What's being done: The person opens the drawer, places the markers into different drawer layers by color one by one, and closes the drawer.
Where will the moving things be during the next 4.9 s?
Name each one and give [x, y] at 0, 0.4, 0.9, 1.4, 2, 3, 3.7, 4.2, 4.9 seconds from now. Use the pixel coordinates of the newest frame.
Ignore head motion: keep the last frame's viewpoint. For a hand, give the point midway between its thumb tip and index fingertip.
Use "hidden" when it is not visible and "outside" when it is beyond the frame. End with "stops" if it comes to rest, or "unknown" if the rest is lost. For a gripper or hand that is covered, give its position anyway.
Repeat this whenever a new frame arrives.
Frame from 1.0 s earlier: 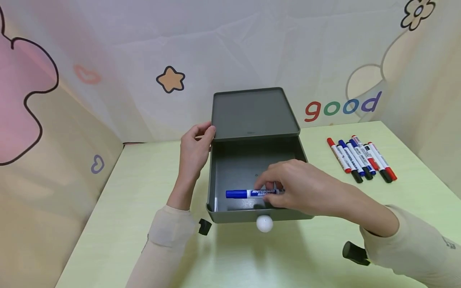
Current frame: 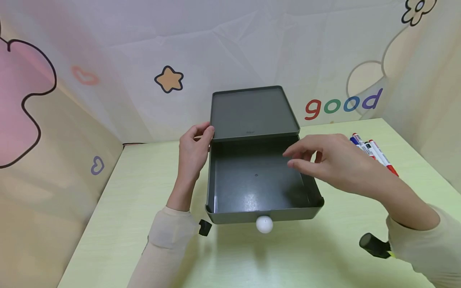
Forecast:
right hand: [288, 162] [307, 145] [330, 130] [348, 119] [358, 119] [357, 136] [351, 148] [349, 152] [346, 155]

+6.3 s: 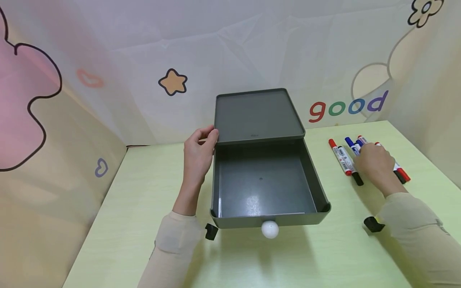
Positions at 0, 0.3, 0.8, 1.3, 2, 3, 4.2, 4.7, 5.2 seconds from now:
blue-capped whiteboard marker: [359, 154] [362, 150] [367, 133] [362, 122] [340, 118] [291, 131] [263, 182] [261, 200] [267, 209]
right hand: [355, 159] [356, 156] [359, 139] [353, 130] [335, 126] [292, 140] [269, 185] [267, 190] [280, 175]

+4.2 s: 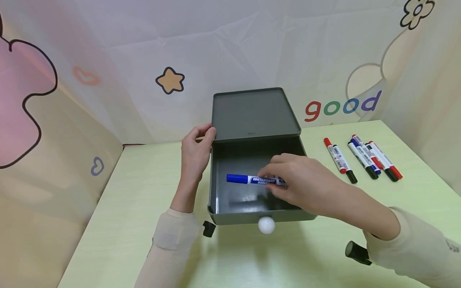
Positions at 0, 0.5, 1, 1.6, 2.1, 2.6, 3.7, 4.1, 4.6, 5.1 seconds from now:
blue-capped whiteboard marker: [259, 180] [258, 197] [263, 207] stops
right hand: [265, 183] [263, 187] [276, 172] [318, 142] [348, 123] [363, 120] [364, 146] [364, 150] [363, 154] [361, 156]

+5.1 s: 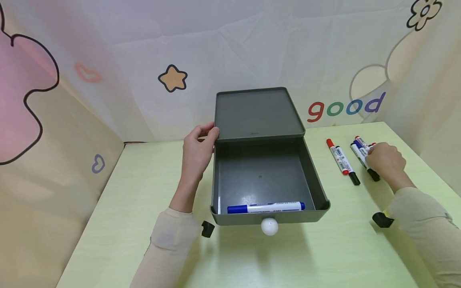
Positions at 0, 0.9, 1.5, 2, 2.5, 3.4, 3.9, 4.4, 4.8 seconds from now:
blue-capped Deli marker: [366, 154] [367, 156] [372, 153] [379, 145] [382, 138] [374, 122] [365, 118] [355, 117] [346, 118]
right hand: [364, 157] [365, 159] [368, 158] [373, 152] [376, 145] [368, 131] [360, 129] [351, 128] [344, 129]

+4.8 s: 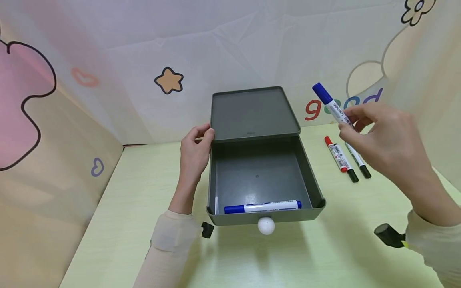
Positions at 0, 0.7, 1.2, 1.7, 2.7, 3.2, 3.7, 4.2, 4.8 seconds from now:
blue-capped Deli marker: [340, 115] [321, 122] [313, 124] [307, 130] [281, 152] [265, 171] [257, 182] [261, 198] [261, 198]
right hand: [339, 127] [321, 132] [313, 136] [306, 140] [283, 158] [274, 173] [267, 181] [272, 178] [288, 181]

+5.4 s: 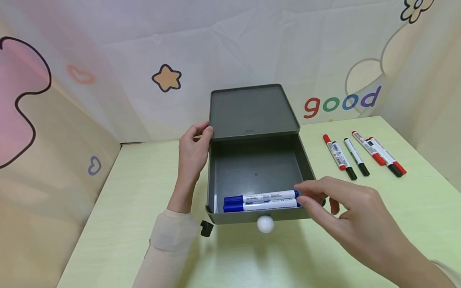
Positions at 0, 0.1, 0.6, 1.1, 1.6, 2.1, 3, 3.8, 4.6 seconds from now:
dark gray drawer with white knob: [261, 179] [261, 179] [261, 179] [261, 179] [261, 179] [261, 179] [260, 174] [258, 162] [256, 153]
right hand: [296, 196] [295, 199] [290, 219] [276, 225] [268, 225] [262, 224] [261, 213] [258, 194] [257, 179]

